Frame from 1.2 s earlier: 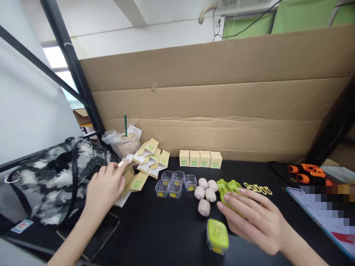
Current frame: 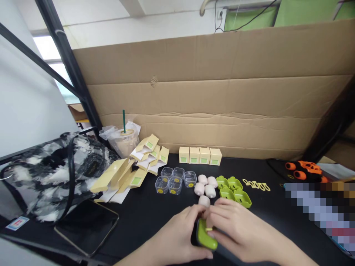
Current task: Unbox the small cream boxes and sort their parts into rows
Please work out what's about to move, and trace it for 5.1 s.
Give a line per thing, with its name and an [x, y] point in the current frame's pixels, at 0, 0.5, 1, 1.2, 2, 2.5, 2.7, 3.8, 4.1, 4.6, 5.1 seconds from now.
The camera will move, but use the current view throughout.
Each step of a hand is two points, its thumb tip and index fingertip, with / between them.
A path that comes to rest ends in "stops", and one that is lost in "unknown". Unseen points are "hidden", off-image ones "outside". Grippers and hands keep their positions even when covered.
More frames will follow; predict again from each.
green plastic lid: [206, 235] [232, 204] [237, 203] [233, 203] [202, 197] [208, 204] [214, 198] [238, 173] [232, 178] [207, 185] [210, 192]
clear plastic cup: [195, 235] [187, 193] [187, 189] [187, 192] [186, 187] stops
white rounded piece: hidden [221, 208] [227, 209] [223, 209] [196, 202] [202, 210] [206, 210] [216, 203] [216, 201] stops
yellow loop strap: [209, 229] [242, 195] [248, 194] [243, 194] hidden hidden hidden hidden hidden [217, 185] [217, 192]
left hand: [211, 263]/[210, 215] [191, 202]/[193, 188] [190, 196]/[189, 196] [187, 197]/[194, 186] [210, 208]/[206, 188] [216, 226]/[217, 195] [214, 228]/[208, 193] [220, 214]/[221, 198] [219, 208]/[218, 193] [209, 185]/[212, 186] [212, 197]/[213, 196]
right hand: [212, 228]/[212, 236] [241, 198]/[239, 198] [246, 197]/[244, 197] [241, 197]/[238, 197] [209, 211]/[200, 196] [219, 218]/[207, 207] [225, 212]/[216, 195] [242, 183]/[244, 169] [235, 187]/[236, 172] [218, 192]/[213, 185] [218, 193]/[219, 199]

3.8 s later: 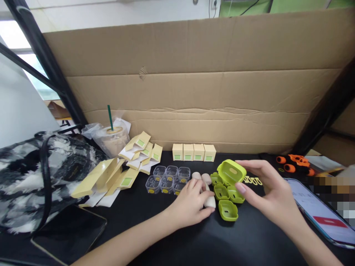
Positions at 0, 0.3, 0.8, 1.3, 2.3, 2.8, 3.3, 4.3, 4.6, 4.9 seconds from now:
green plastic lid: [231, 172] [225, 177] [200, 186] [202, 193] [206, 203] [234, 208] [248, 212] [244, 211] stops
yellow loop strap: hidden hidden [209, 183] [208, 191] [212, 204] [214, 211] [209, 202] [244, 170] [235, 175] [234, 176]
left hand: [214, 212]/[215, 196] [212, 207]/[212, 192] [202, 184]/[205, 184] [205, 197]/[206, 195] [203, 203]/[210, 200] [211, 215]/[215, 213] [209, 208]/[210, 203] [211, 214]/[215, 195] [211, 218]/[218, 210] [211, 218]/[219, 211]
right hand: [236, 182]/[237, 166] [228, 186]/[229, 170] [211, 192]/[206, 184] [211, 193]/[212, 198] [208, 215]/[197, 191] [239, 217]/[241, 214] [255, 221]/[256, 224] [246, 169]/[246, 173] [235, 175]/[240, 180] [224, 157]/[224, 157]

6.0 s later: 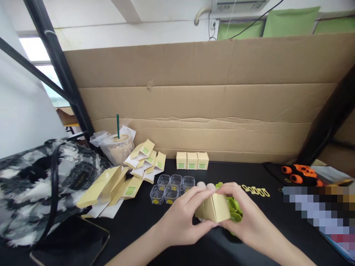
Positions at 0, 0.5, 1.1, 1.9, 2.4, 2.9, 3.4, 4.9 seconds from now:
cream cardboard box: [214, 208] [217, 212] [212, 209] [201, 190] [185, 171] [202, 190] [205, 198] [124, 195]
green plastic lid: hidden hidden hidden [217, 208] [219, 244] [216, 240] stops
yellow loop strap: hidden hidden hidden [228, 218] [221, 235] [216, 235] stops
left hand: [214, 225]/[217, 192] [213, 225]/[222, 200] [209, 223]/[208, 206] [197, 209]/[202, 223] [178, 166]/[175, 160] [196, 182]/[191, 177] [195, 181]/[195, 184] [96, 221]/[121, 206]
right hand: [219, 214]/[218, 197] [225, 215]/[223, 201] [252, 237]/[239, 234] [231, 217]/[225, 219] [225, 235]/[224, 244] [222, 213]/[209, 202] [227, 218]/[215, 219] [238, 227]/[227, 232]

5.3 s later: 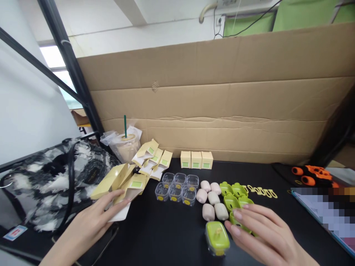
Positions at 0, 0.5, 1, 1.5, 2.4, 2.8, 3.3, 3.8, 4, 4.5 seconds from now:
green plastic lid: [217, 235] [217, 235] [216, 236] [206, 238] [221, 216] [218, 219] [210, 221] [210, 232] [209, 233] [215, 230]
clear plastic cup: [216, 249] [216, 249] [216, 249] [198, 238] [157, 208] stops
white rounded piece: hidden hidden hidden hidden [213, 224] [209, 224] [202, 225] [205, 237] [204, 239] [205, 234]
yellow loop strap: [218, 232] [218, 232] [219, 230] [210, 230] [228, 204] [226, 208] [217, 214] hidden hidden hidden
left hand: [103, 214]/[126, 201] [117, 216]/[116, 200] unknown
right hand: [239, 226]/[227, 230] [230, 227]/[218, 225] [221, 232]/[219, 233] [212, 232]/[207, 235] [228, 208]/[222, 208] [225, 210]/[220, 214] [213, 233]/[209, 216] [218, 244]/[205, 226] [223, 246]/[204, 230] [219, 245]/[208, 225]

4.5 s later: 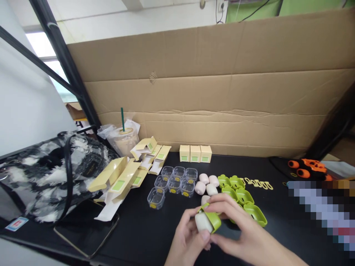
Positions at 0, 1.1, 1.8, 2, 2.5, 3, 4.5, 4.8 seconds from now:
green plastic lid: [212, 219] [234, 197] [231, 200] [225, 203] [207, 214] [205, 215] [223, 168] [220, 170]
white rounded piece: [203, 223] [200, 207] [207, 218] stops
yellow loop strap: hidden hidden hidden [237, 201] [217, 212] [214, 214] [205, 213] [205, 214]
left hand: [209, 230]/[204, 213] [200, 213]/[199, 207] [201, 221]/[191, 203] [207, 211]/[209, 212] [211, 212]/[210, 209] [207, 213]/[207, 215] [202, 213]/[199, 217] [203, 214]/[199, 217]
right hand: [215, 233]/[206, 215] [239, 200]/[235, 187] [233, 206]/[229, 190] [226, 212]/[227, 191] [218, 216]/[218, 216] [213, 215]/[221, 225] [221, 165]/[223, 164] [220, 166]/[222, 164]

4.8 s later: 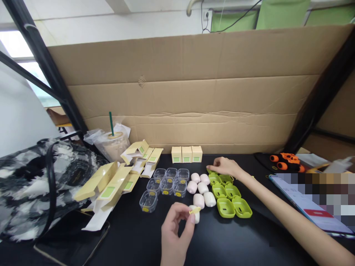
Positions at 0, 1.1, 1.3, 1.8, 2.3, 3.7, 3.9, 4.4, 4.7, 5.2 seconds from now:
yellow loop strap: [195, 211] [244, 185] [243, 188] [242, 184] [242, 184] [242, 184] [242, 184] [242, 184] [242, 184] hidden
cream cardboard box: [197, 154] [197, 154] [197, 154] [197, 154] [197, 154] [192, 185] [194, 185] [195, 182] stops
green plastic lid: hidden hidden hidden hidden hidden hidden hidden hidden [207, 193] [223, 189]
yellow loop strap: hidden hidden hidden hidden hidden hidden hidden hidden [215, 204] [235, 185]
left hand: [194, 212]/[191, 216] [200, 216]/[202, 217] [199, 216]/[203, 218] [199, 218]/[203, 220] [198, 216]/[202, 218] [187, 191]/[190, 176] [195, 194]/[195, 178] [194, 198]/[198, 203] [193, 195]/[197, 204] [191, 194]/[196, 198]
right hand: [211, 165]/[213, 163] [241, 183]/[250, 187] [240, 185]/[249, 191] [235, 172]/[240, 178] [193, 151]/[192, 146] [213, 208]/[206, 201] [211, 215]/[202, 207] [215, 198]/[206, 193] [217, 205]/[214, 205] [234, 185]/[232, 182]

